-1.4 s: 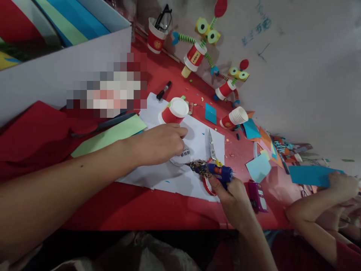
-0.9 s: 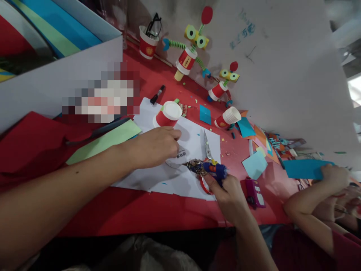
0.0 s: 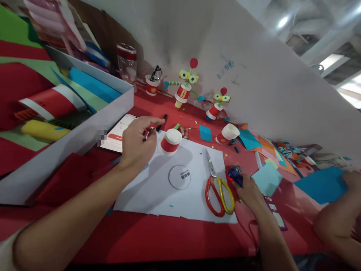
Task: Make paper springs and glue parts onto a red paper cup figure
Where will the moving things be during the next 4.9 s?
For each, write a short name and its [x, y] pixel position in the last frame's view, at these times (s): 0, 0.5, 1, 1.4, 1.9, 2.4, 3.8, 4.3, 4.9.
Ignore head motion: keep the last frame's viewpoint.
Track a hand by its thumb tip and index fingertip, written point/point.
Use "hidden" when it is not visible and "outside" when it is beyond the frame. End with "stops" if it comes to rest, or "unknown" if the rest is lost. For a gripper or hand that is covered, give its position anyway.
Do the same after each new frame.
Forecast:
red paper cup with green tab: [170, 142] [172, 140] [204, 159] [187, 172] [182, 172] [183, 172] [186, 160] [194, 154] [178, 151]
round cardboard disc: [179, 177] [179, 177] [179, 177] [179, 177] [173, 177] [173, 177] [179, 163] [181, 155] [184, 146]
left hand: [156, 132]/[166, 126] [146, 125]/[149, 113] [155, 134]/[164, 126] [161, 135]/[166, 131] [160, 135]/[166, 131] [167, 164]/[181, 149] [156, 130]/[160, 124] [165, 129]/[168, 125] [190, 161]/[184, 142]
right hand: [236, 181]/[239, 176] [168, 146]/[175, 123] [207, 160]/[215, 144] [185, 178]/[189, 155] [180, 178]/[184, 155] [176, 182]/[185, 157] [181, 161]/[181, 152] [195, 146]/[195, 145] [200, 150]/[191, 147]

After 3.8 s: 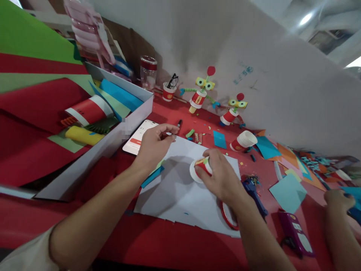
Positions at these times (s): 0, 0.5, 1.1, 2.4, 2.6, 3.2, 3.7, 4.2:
red paper cup with green tab: [202, 168] [211, 162] [197, 158] [197, 167] [198, 166] stops
round cardboard disc: [195, 171] [197, 163] [200, 153] [200, 163] stops
left hand: [176, 138]/[179, 132] [184, 137]/[186, 133] [209, 170]/[201, 150] unknown
right hand: [198, 169]/[198, 160] [213, 155]/[212, 153] [217, 159]/[207, 155] [198, 174]/[196, 161] [198, 174]/[196, 161] [205, 173]/[195, 163] [206, 174]/[198, 166] [205, 175]/[197, 167]

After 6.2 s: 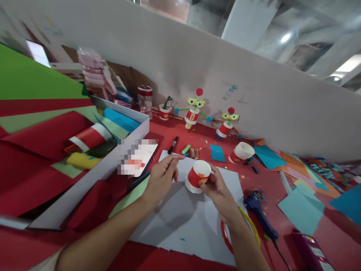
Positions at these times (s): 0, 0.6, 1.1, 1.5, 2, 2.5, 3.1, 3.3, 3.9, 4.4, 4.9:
red paper cup with green tab: [198, 177] [195, 179] [198, 178] [197, 180] [199, 179] [207, 182] [201, 180] [197, 181] stops
left hand: [179, 160]/[184, 157] [177, 162]/[177, 152] [196, 187]/[192, 157] [194, 192]/[194, 157] [202, 191]/[199, 161] [201, 194]/[202, 165] [200, 190]/[203, 167] [195, 192]/[200, 163] [194, 190]/[201, 166] [184, 156]/[186, 161] [201, 196]/[200, 166]
right hand: [202, 181]/[205, 165] [238, 169]/[232, 180] [211, 178]/[209, 164] [216, 180]/[210, 173] [218, 174]/[212, 172] [212, 188]/[210, 167] [195, 194]/[207, 163] [198, 195]/[206, 165] [216, 181]/[215, 168] [228, 169]/[218, 171] [219, 172]/[209, 170]

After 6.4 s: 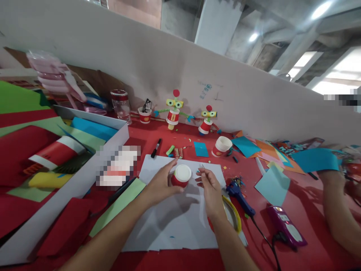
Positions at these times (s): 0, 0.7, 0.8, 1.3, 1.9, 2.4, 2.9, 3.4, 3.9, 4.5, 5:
blue hot glue gun: [239, 196] [239, 196] [239, 196] [239, 196] [239, 196] [239, 196] [239, 196] [239, 196] [239, 196] [238, 195] [249, 188]
small blue paper roll: hidden hidden hidden hidden [186, 160] [185, 172] [185, 176] [187, 164] [189, 156] stops
left hand: [181, 186]/[179, 159] [165, 170]/[169, 172] [162, 173]/[169, 173] [156, 178]/[165, 176] [159, 171]/[164, 170] [161, 173]/[165, 173] [161, 173]/[165, 172] [161, 174]/[165, 175] [157, 172]/[164, 172] [154, 174]/[161, 172] [140, 247]/[157, 241]
right hand: [202, 172]/[199, 170] [200, 173]/[201, 174] [197, 164]/[197, 166] [172, 156]/[169, 155] [186, 162]/[182, 158] [188, 174]/[179, 166] [188, 181]/[181, 173] [189, 152]/[186, 152] [200, 171]/[195, 169] [241, 205]/[240, 195] [253, 202]/[248, 188]

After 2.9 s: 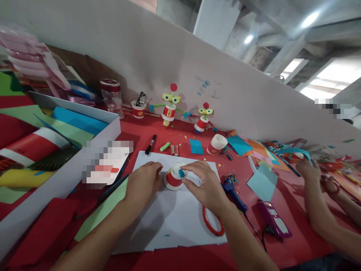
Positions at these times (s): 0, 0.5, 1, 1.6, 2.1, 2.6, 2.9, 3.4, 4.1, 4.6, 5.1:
blue hot glue gun: [232, 192] [232, 192] [232, 192] [232, 192] [242, 185] [240, 191] stops
small blue paper roll: [182, 173] [184, 161] [185, 153] stops
left hand: [156, 170]/[161, 170] [157, 171]/[161, 173] [152, 170]/[160, 169] [150, 172]/[156, 169] [135, 249]/[153, 241] [94, 238]/[99, 222] [91, 233]/[102, 218] [103, 240]/[118, 223] [62, 260]/[110, 218] [20, 134]/[49, 126] [24, 104]/[26, 113]
right hand: [185, 179]/[179, 170] [186, 149]/[183, 149] [197, 168]/[192, 166] [235, 201]/[234, 192] [246, 198]/[242, 185] [219, 202]/[210, 196] [174, 231]/[157, 234] [159, 241]/[135, 247] [144, 246]/[139, 253] [188, 190]/[191, 175] [177, 176]/[180, 155]

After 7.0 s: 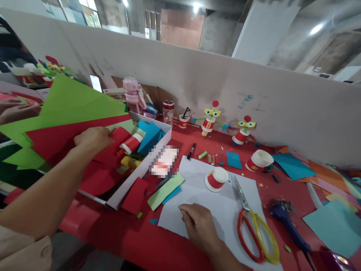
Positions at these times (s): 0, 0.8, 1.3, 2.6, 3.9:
folded red paper sheet: [113, 145] [198, 210] [207, 227] [214, 255] [196, 240]
left hand: [126, 138]/[112, 138] [187, 203]/[179, 187] [192, 229]/[181, 213] [184, 233]/[183, 225] [159, 249]/[175, 248]
right hand: [185, 212]/[178, 211] [201, 225]/[203, 202] [230, 232]/[235, 210] [243, 254]/[241, 229] [256, 241]/[253, 221]

